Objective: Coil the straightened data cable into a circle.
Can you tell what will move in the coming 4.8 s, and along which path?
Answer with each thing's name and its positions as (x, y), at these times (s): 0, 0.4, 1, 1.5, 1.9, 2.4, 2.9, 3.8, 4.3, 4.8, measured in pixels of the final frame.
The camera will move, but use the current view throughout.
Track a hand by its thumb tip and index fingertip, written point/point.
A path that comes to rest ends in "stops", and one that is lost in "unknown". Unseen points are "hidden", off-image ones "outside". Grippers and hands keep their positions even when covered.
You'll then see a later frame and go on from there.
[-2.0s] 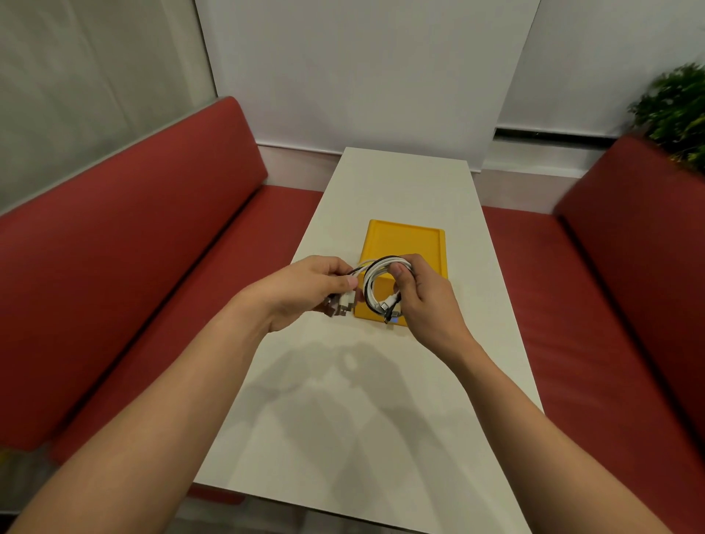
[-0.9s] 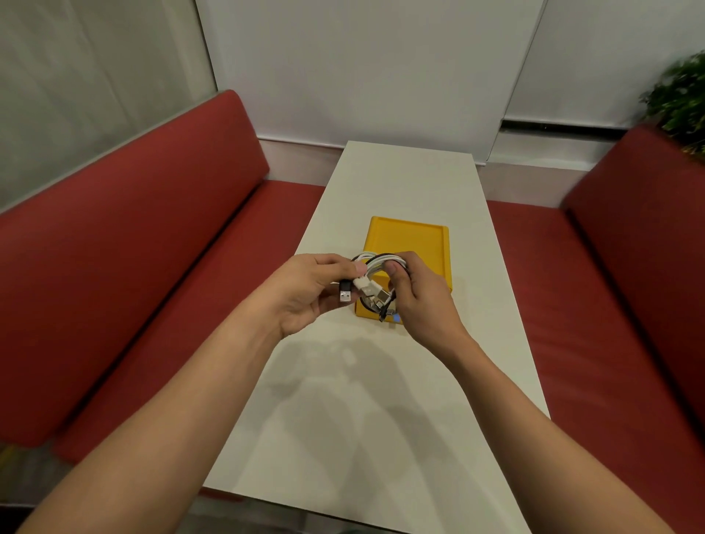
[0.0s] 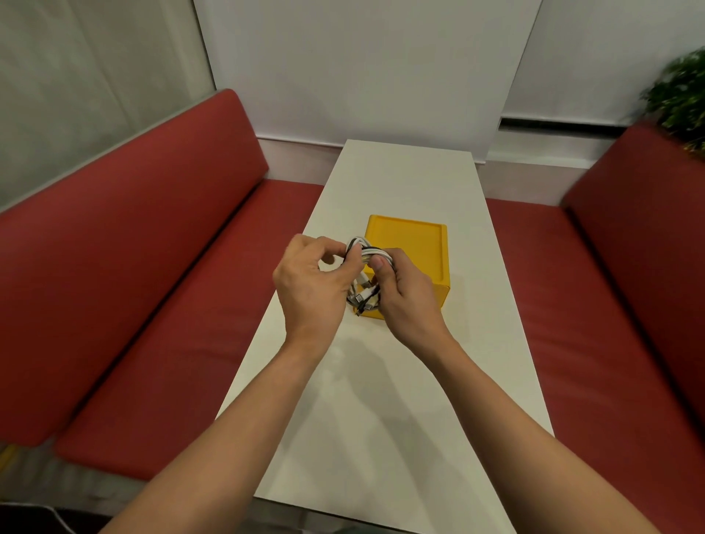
black and white data cable bundle: (367, 275) (370, 281) (369, 283) (370, 281) (368, 282) (361, 279) (371, 277) (390, 272) (389, 268) (377, 262)
left hand: (356, 245)/(349, 254) (369, 260)/(353, 267) (361, 266)/(348, 277) (374, 288)/(358, 274) (373, 288)/(368, 238) (371, 290)/(360, 252) (375, 284)/(373, 266) (371, 266)/(376, 249) (370, 266)/(370, 235) (379, 274)/(369, 239)
right hand: (378, 255)/(367, 262) (384, 264)/(376, 269) (381, 261)/(371, 264) (384, 262)/(376, 264) (382, 260)/(371, 263) (374, 254)/(363, 265) (384, 250)/(373, 254) (408, 240)/(394, 248) (402, 235)/(385, 245) (393, 229)/(391, 230)

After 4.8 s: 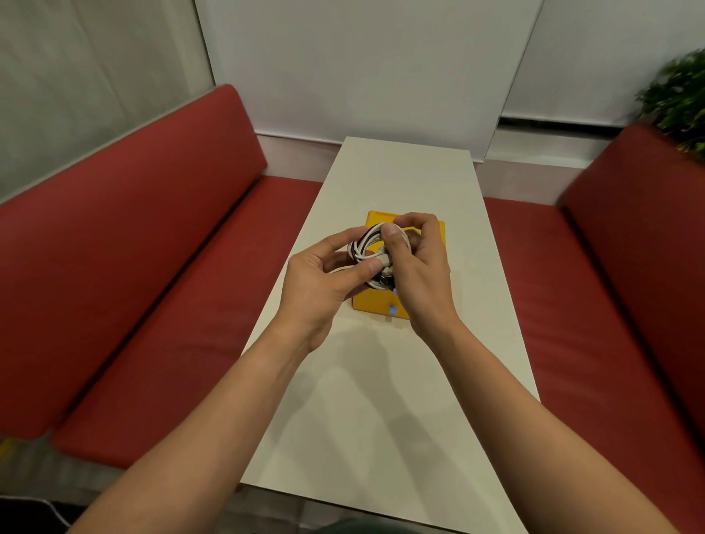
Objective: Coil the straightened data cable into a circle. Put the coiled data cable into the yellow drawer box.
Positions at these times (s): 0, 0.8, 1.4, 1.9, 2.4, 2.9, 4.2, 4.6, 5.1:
black and white data cable bundle: (377, 254) (364, 254) (365, 260) (367, 266) (366, 279) (384, 342) (393, 403) stops
yellow drawer with blue pull tab: (388, 308) (388, 308) (388, 308) (388, 308) (388, 308) (388, 308) (388, 308) (388, 308) (399, 274)
left hand: (379, 266)/(369, 232) (364, 257)/(350, 235) (366, 268)/(354, 247) (359, 266)/(354, 249) (358, 279)/(354, 255) (375, 339)/(371, 325) (372, 378)/(374, 383) (370, 301)/(354, 263) (377, 271)/(374, 258)
right hand: (393, 222)/(391, 223) (380, 249)/(384, 230) (369, 291)/(381, 238) (372, 294)/(394, 228) (372, 306)/(373, 250) (393, 349)/(398, 320) (415, 389)/(415, 375) (416, 334)/(415, 329) (399, 305)/(395, 321)

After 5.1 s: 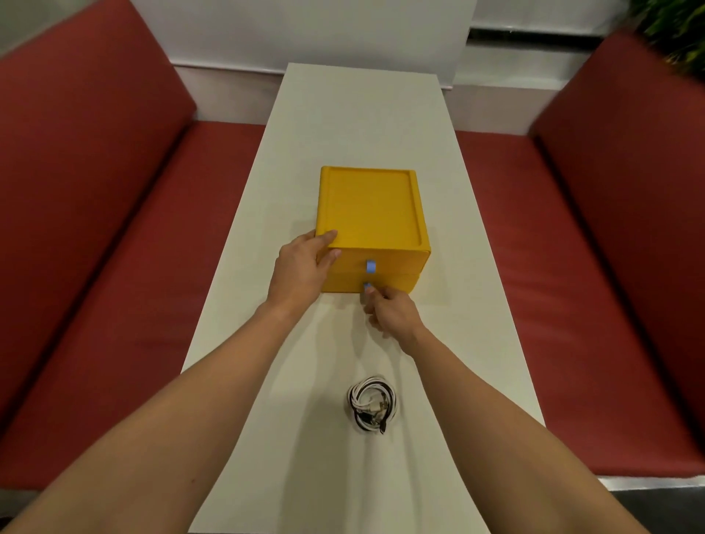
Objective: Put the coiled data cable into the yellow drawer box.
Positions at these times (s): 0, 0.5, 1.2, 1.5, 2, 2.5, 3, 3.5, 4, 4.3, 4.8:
black and white data cable bundle: (372, 404) (372, 404) (372, 404) (372, 404) (373, 408) (376, 407) (385, 358) (372, 313) stops
yellow drawer with blue pull tab: (366, 283) (371, 295) (373, 322) stops
left hand: (339, 251)/(334, 232) (342, 247)/(337, 230) (341, 248)/(335, 230) (339, 255)/(325, 220) (360, 398)/(343, 382) (372, 410)/(358, 381) (379, 364)/(361, 328) (374, 311)/(356, 297) (366, 307)/(355, 309) (351, 268)/(342, 270) (331, 210)/(315, 190)
right hand: (370, 286)/(366, 303) (370, 311)/(365, 327) (371, 366)/(374, 384) (376, 369)/(377, 382) (378, 403)/(393, 407) (377, 425)/(382, 389) (387, 376)/(391, 334) (371, 311)/(371, 309) (381, 316)/(386, 311) (383, 306)/(393, 294) (401, 363)/(431, 322)

